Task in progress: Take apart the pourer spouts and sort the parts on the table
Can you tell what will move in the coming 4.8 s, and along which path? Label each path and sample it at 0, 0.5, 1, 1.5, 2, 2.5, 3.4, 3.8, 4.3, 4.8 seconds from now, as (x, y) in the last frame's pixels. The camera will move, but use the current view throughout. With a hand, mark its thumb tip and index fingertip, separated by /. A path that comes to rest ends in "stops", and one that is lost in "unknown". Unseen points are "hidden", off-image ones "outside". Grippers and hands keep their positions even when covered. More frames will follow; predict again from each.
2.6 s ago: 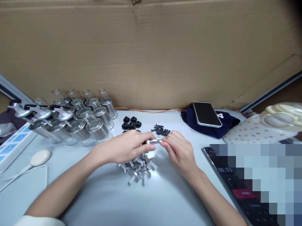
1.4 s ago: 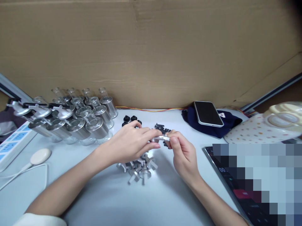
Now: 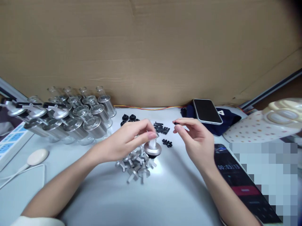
silver pourer spout: (152, 147) (145, 143) (145, 143) (144, 144) (151, 147) (160, 134) (157, 140) (153, 141) (154, 143) (160, 144)
black ribbed stopper: (152, 156) hidden hidden hidden (151, 151) (157, 139) (152, 139) (151, 139) (150, 142) (154, 139)
small black spout tip: (176, 124) (173, 139) hidden hidden hidden hidden hidden hidden hidden hidden
left hand: (154, 132)/(150, 139) (148, 134)/(144, 139) (148, 134)/(142, 139) (148, 135)/(143, 140) (153, 134)/(146, 141) (161, 148)/(152, 141) (151, 138)/(152, 136) (149, 134)/(143, 142) (150, 134)/(139, 140) (152, 136)/(146, 133)
right hand: (179, 126)/(178, 126) (175, 138)/(172, 142) (180, 146)/(161, 139) (182, 148)/(164, 148) (148, 153)/(151, 146) (158, 137)/(164, 137) (160, 137)/(159, 149) (155, 140)/(155, 154) (157, 145)/(154, 145) (162, 137)/(172, 155)

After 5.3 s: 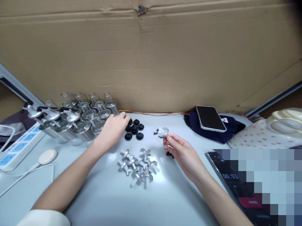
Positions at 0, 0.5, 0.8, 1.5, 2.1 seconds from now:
silver pourer spout: (163, 133) (160, 133) (156, 141) (148, 161) (148, 161)
left hand: (124, 121)/(128, 122) (124, 126)/(127, 126) (122, 126)/(131, 119) (145, 146)/(142, 149) (141, 157)/(141, 151)
right hand: (165, 136)/(164, 141) (166, 135)/(164, 136) (161, 140)/(159, 144) (153, 153)/(149, 150) (153, 156)/(147, 154)

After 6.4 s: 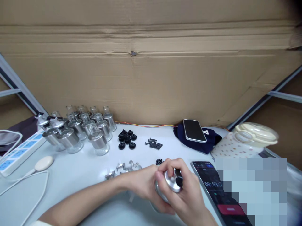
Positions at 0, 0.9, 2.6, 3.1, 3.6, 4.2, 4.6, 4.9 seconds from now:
glass bottle with steel sleeve: (164, 191) (168, 197) (63, 134) (78, 141) (84, 140) stops
silver pourer spout: (172, 181) (172, 177) hidden hidden (185, 200) (131, 176) (135, 160) (139, 158)
black spout lever: (179, 179) (178, 175) hidden hidden (197, 197) (142, 172) (143, 158) (146, 154)
black ribbed stopper: hidden hidden hidden hidden (179, 202) (125, 178) (130, 161) (134, 159)
left hand: (173, 213)/(172, 189) (177, 218)/(167, 203) (62, 112)/(69, 104) (72, 126)/(76, 125) (79, 129)/(82, 128) (99, 153)/(104, 142) (141, 176)/(136, 163) (139, 165)/(136, 161)

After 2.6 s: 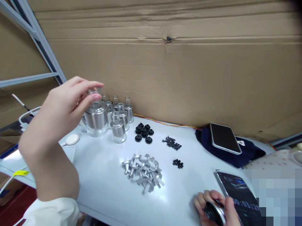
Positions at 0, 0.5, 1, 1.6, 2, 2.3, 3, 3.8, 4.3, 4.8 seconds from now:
glass bottle with steel sleeve: (96, 116) (102, 125) (106, 125) stops
silver pourer spout: hidden hidden (205, 209) (156, 170) (158, 155) (161, 154) (161, 153) (154, 149) (161, 147) (164, 147)
black spout lever: hidden hidden (222, 211) (169, 169) (169, 155) (171, 152) (183, 140) (181, 149) hidden hidden
black ribbed stopper: hidden hidden (198, 208) (150, 170) (152, 154) (156, 153) (155, 154) (150, 150) (155, 146) hidden
left hand: (98, 94)/(103, 88) (98, 110)/(101, 110) (103, 114)/(106, 114) (127, 140)/(129, 131) (162, 172)/(156, 157) (160, 161)/(157, 155) (161, 160)/(157, 156) (156, 156)/(149, 151) (159, 154)/(158, 147) (163, 151)/(164, 147)

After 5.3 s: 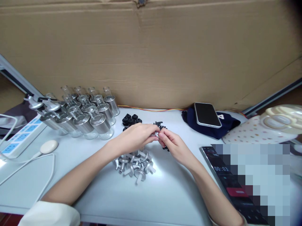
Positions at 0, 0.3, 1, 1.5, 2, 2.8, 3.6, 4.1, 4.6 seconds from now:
silver pourer spout: (155, 134) (156, 134) (157, 133) (143, 126) (145, 128) stops
small black spout tip: hidden hidden hidden (171, 132) (170, 129) (169, 142) hidden hidden hidden
left hand: (157, 138)/(156, 136) (158, 139)/(153, 138) (158, 136)/(152, 137) (149, 123)/(145, 127) (149, 124)/(144, 128) (148, 126)/(144, 129) (149, 131)/(145, 132) stops
right hand: (160, 132)/(164, 143) (160, 131)/(165, 144) (161, 130)/(165, 143) (174, 127)/(180, 134) (172, 131)/(169, 132) (179, 144)/(167, 143) (173, 143)/(160, 145) (174, 150)/(160, 152) (180, 147)/(172, 148)

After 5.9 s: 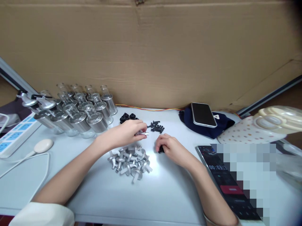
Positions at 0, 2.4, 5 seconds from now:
silver pourer spout: (142, 132) (183, 121) hidden
right hand: (166, 146)/(156, 151) (186, 127)/(180, 123) unknown

